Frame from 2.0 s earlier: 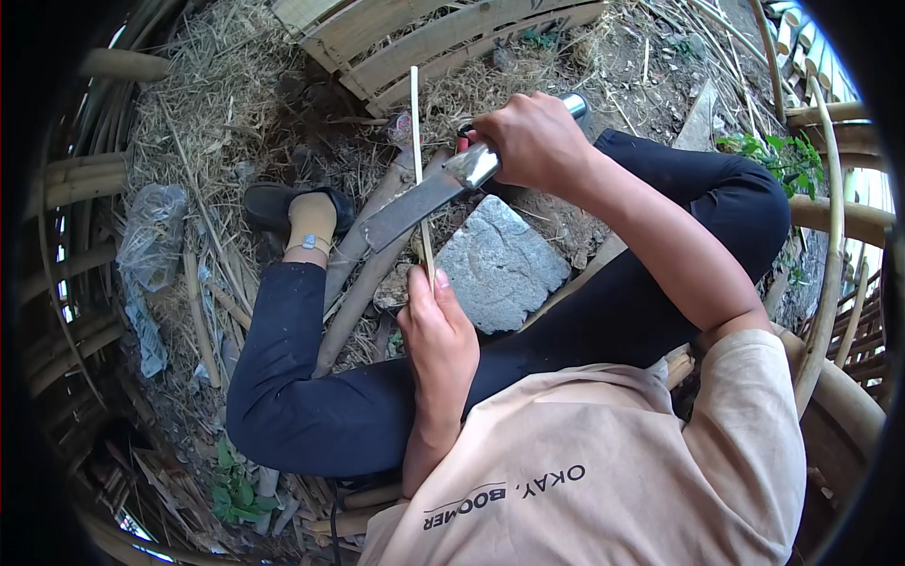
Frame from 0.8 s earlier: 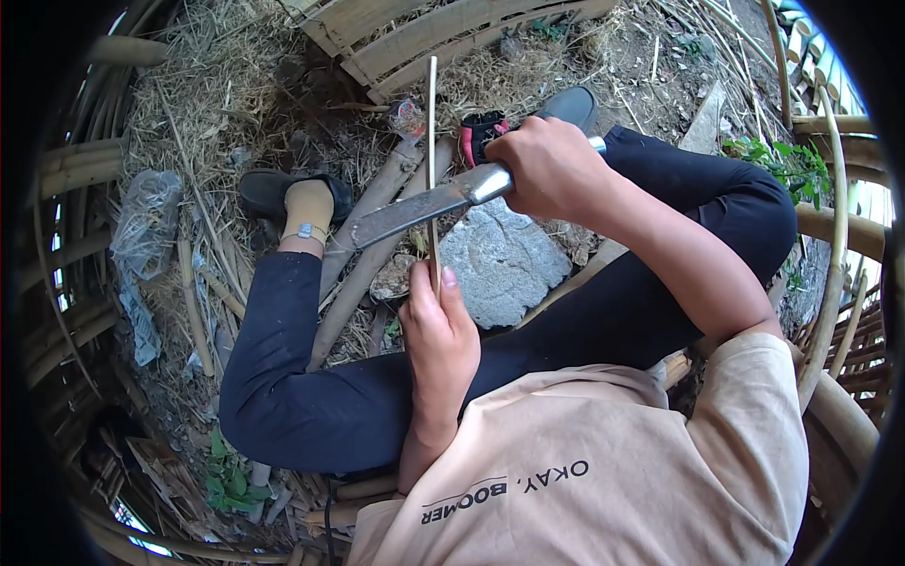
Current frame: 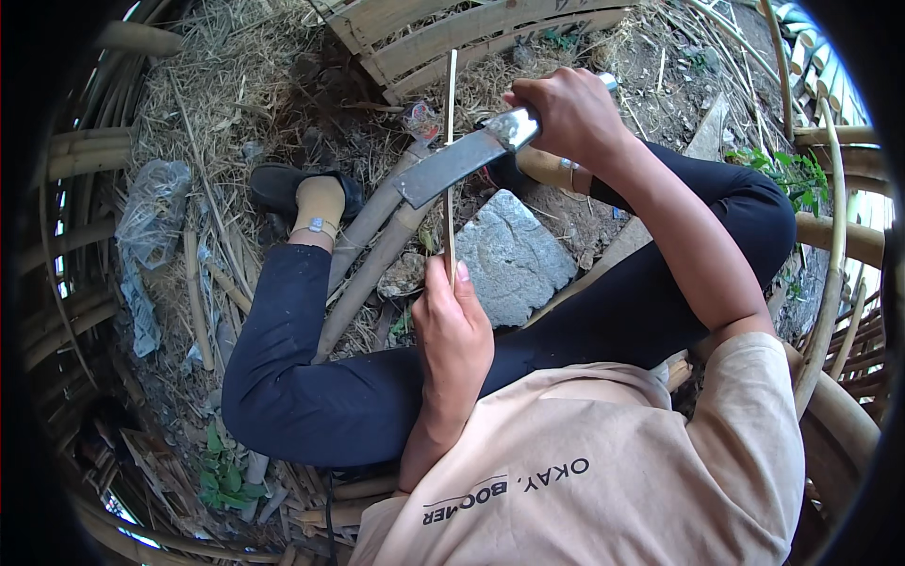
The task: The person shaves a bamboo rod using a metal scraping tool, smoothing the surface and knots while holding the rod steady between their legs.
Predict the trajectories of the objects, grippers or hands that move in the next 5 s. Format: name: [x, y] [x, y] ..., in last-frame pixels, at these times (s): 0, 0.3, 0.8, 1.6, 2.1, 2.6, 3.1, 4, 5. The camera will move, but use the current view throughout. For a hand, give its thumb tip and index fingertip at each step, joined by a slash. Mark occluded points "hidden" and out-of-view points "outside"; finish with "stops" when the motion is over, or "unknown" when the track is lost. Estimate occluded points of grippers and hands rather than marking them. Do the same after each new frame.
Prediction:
thin bamboo strip: [450, 226] [457, 224] [457, 224] [453, 224] [433, 218] [442, 222] [435, 223] [439, 224] [457, 229]
metal knife with shiny handle: [495, 139] [534, 78] [498, 129] [527, 81] [553, 52] [486, 135] [518, 110] [485, 246] [591, 23]
right hand: [533, 115]/[525, 106] [569, 84]/[560, 67] [546, 124]/[536, 109] [572, 82]/[569, 70] [554, 84]/[568, 79] [529, 127]/[522, 117] [545, 128]/[538, 117] [517, 239]/[515, 229] [579, 58]/[599, 58]

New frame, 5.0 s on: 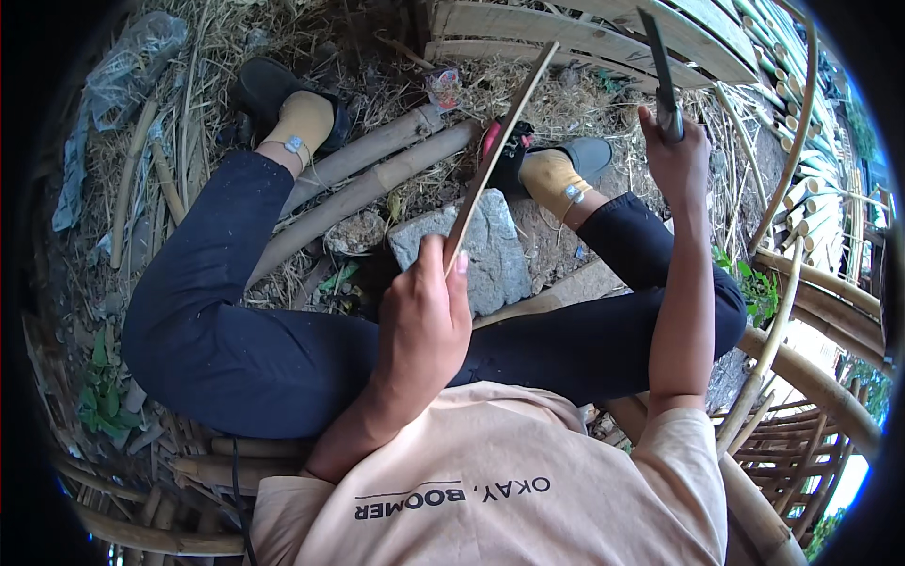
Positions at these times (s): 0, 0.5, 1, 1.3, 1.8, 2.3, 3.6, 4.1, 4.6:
thin bamboo strip: [465, 212] [449, 211] [446, 220] [442, 215] [438, 214] [437, 225] [453, 211] stops
metal knife with shiny handle: [665, 92] [510, 185] [498, 192] [490, 190] [485, 192] [480, 194] [498, 180] [495, 178] [493, 170]
left hand: [465, 257]/[453, 260] [453, 248]/[447, 262] [452, 253]/[447, 268] [446, 249]/[443, 264] [443, 245]/[441, 265] [444, 246]/[437, 260] [458, 249]/[445, 264] [453, 255]/[443, 258] [450, 253]/[443, 258]
right hand: [638, 113]/[650, 121] [544, 199]/[542, 183] [544, 206]/[544, 191] [535, 205]/[536, 190] [528, 214]/[537, 199] [530, 195]/[535, 189] [544, 189]/[543, 180] [538, 182]/[541, 174] [537, 171]/[541, 163]

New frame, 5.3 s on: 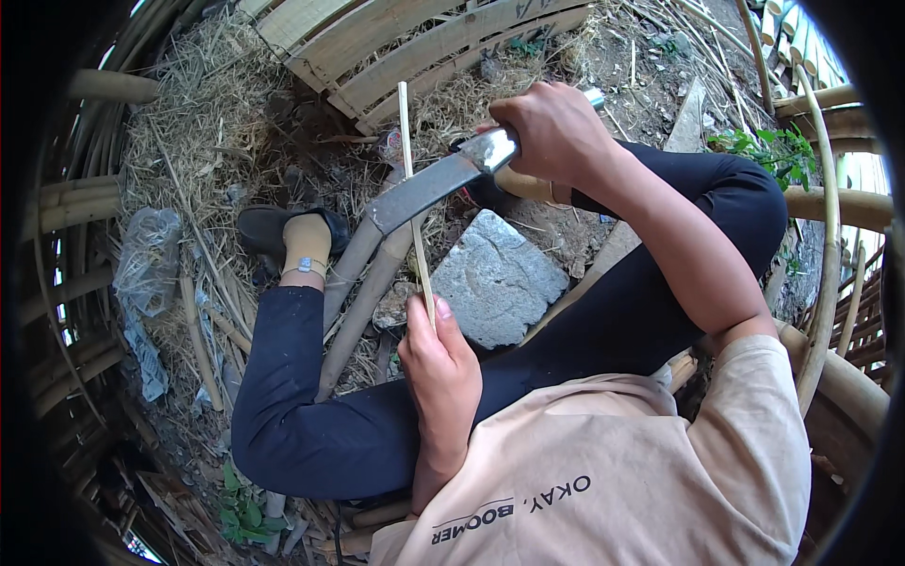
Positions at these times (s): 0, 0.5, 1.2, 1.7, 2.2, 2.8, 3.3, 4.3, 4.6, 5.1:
thin bamboo strip: [421, 262] [422, 260] [409, 262] [432, 259] [435, 256] [443, 256] [436, 255] [368, 220] [392, 244] [384, 245]
metal knife with shiny handle: [470, 160] [451, 176] [472, 138] [467, 141] [481, 95] [483, 86] [523, 32] [474, 141] [461, 182] [468, 156]
left hand: [440, 300]/[440, 306] [440, 299]/[440, 306] [429, 302]/[441, 315] [455, 306]/[464, 318] [454, 304]/[462, 318] [460, 304]/[472, 321] [449, 309]/[472, 316] [373, 255]/[394, 260] [388, 263]/[427, 287] [357, 268]/[405, 277]
right hand: [513, 141]/[510, 131] [493, 159]/[490, 155] [509, 139]/[495, 129] [505, 135]/[501, 122] [517, 106]/[509, 93] [516, 102]/[508, 87] [521, 64]/[534, 60] [509, 164]/[516, 148] [506, 194]/[507, 171] [507, 179]/[502, 161]

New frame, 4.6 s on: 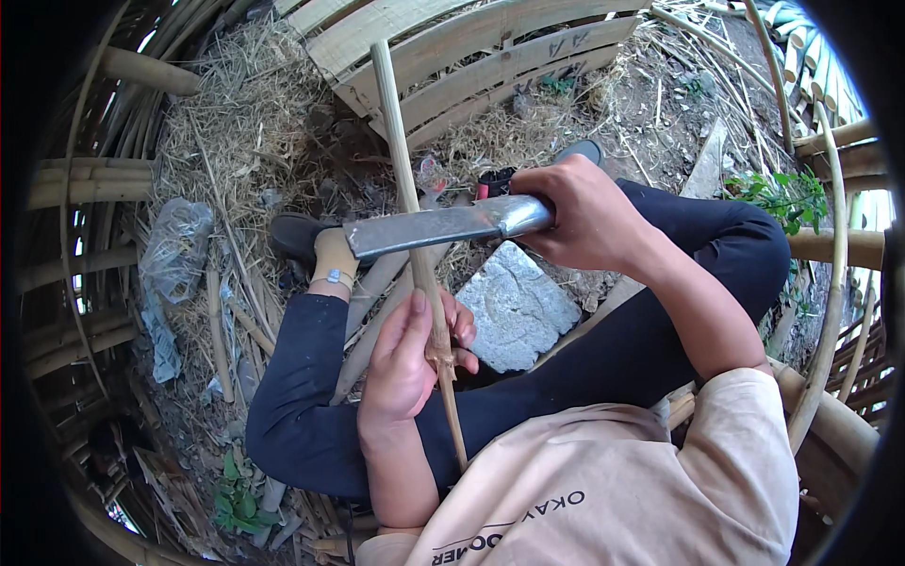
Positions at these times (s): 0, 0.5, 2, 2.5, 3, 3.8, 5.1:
thin bamboo strip: [423, 269] [416, 269] [438, 273] [447, 273] [444, 265] [411, 230] [444, 273]
metal knife with shiny handle: [488, 218] [496, 196] [471, 218] [469, 218] [470, 220] [462, 248] [498, 204]
left hand: [417, 285]/[450, 310] [390, 287]/[431, 299] [416, 278]/[465, 296] [425, 279]/[468, 293] [444, 290]/[468, 292] [413, 276]/[436, 281] [451, 301]/[460, 315]
right hand: [527, 232]/[529, 211] [529, 219]/[526, 201] [508, 242]/[514, 212] [505, 243]/[525, 218] [508, 244]/[527, 218] [494, 270]/[516, 242] [531, 197]/[521, 181]

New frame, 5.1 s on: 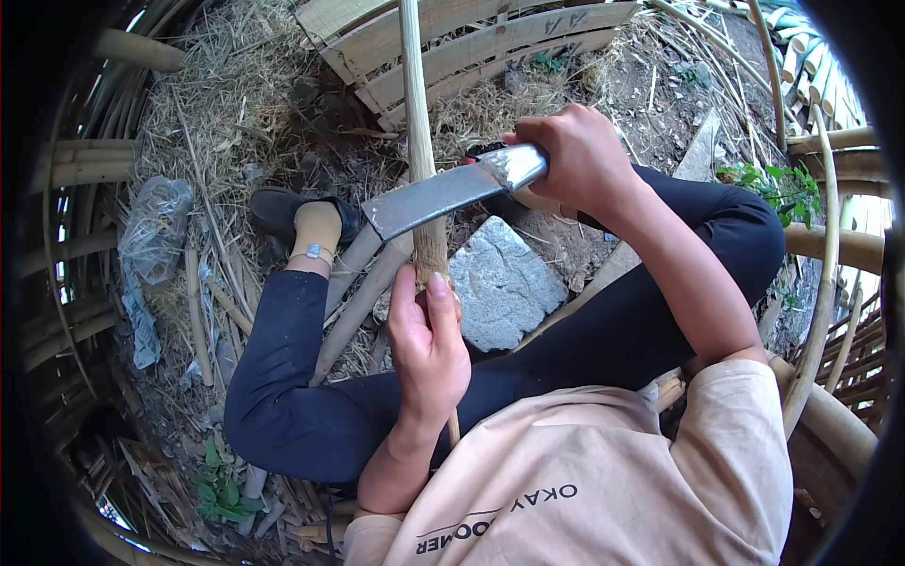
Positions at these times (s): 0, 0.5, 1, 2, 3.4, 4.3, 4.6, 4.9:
thin bamboo strip: [430, 243] [423, 240] [414, 225] [421, 218] [439, 225] [480, 235] [442, 236] [429, 236]
metal knife with shiny handle: [488, 175] [477, 160] [575, 68] [565, 53] [557, 86] [586, 44] [560, 73] [506, 183]
left hand: [437, 273]/[446, 288] [430, 271]/[443, 288] [420, 257]/[440, 267] [425, 258]/[446, 268] [449, 259]/[453, 253] [494, 279]/[496, 283] [456, 266]/[468, 277] [440, 254]/[453, 268]
right hand: [523, 169]/[513, 152] [516, 146]/[506, 129] [556, 90]/[567, 89] [558, 69]/[569, 67] [556, 103]/[559, 90] [574, 65]/[593, 70] [541, 102]/[556, 93] [531, 194]/[530, 174]

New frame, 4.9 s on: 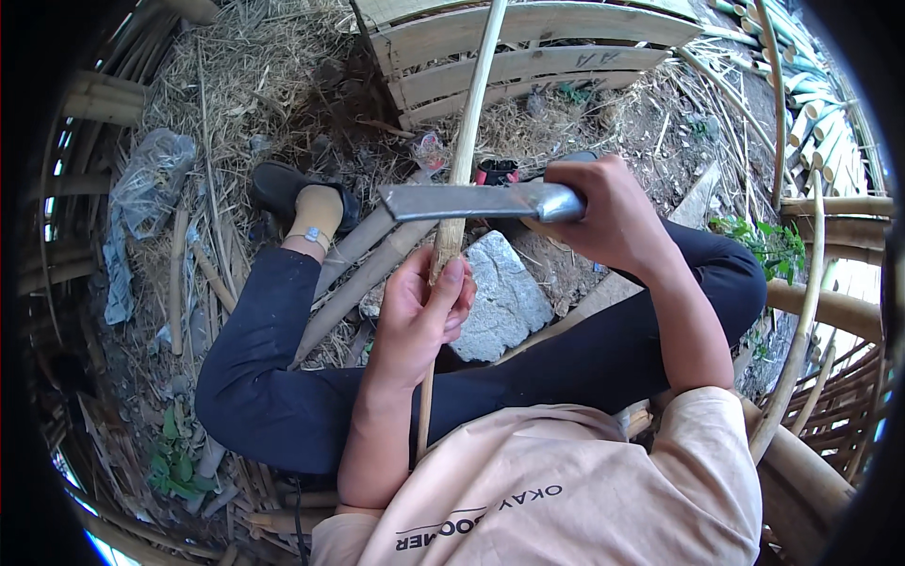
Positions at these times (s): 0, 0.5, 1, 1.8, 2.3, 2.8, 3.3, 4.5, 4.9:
thin bamboo strip: [448, 238] [430, 241] [442, 227] [449, 242] [449, 246] [442, 238] [462, 245] [444, 231] [433, 213]
metal knife with shiny handle: [526, 201] [488, 221] [475, 241] [553, 142] [493, 208] [510, 182] [542, 105] [556, 120] [472, 222]
left hand: [457, 257]/[464, 273] [445, 259]/[443, 267] [448, 262]/[440, 254] [461, 266]/[451, 268] [460, 269]/[451, 283] [454, 257]/[453, 277] [469, 275]/[462, 291] [452, 255]/[453, 274] [443, 261]/[447, 278]
right hand: [547, 215]/[549, 196] [508, 248]/[531, 231] [526, 229]/[529, 225] [553, 156]/[569, 155] [540, 193]/[538, 186] [541, 191]/[539, 180] [567, 131]/[565, 116] [557, 143]/[556, 133] [506, 214]/[504, 204]

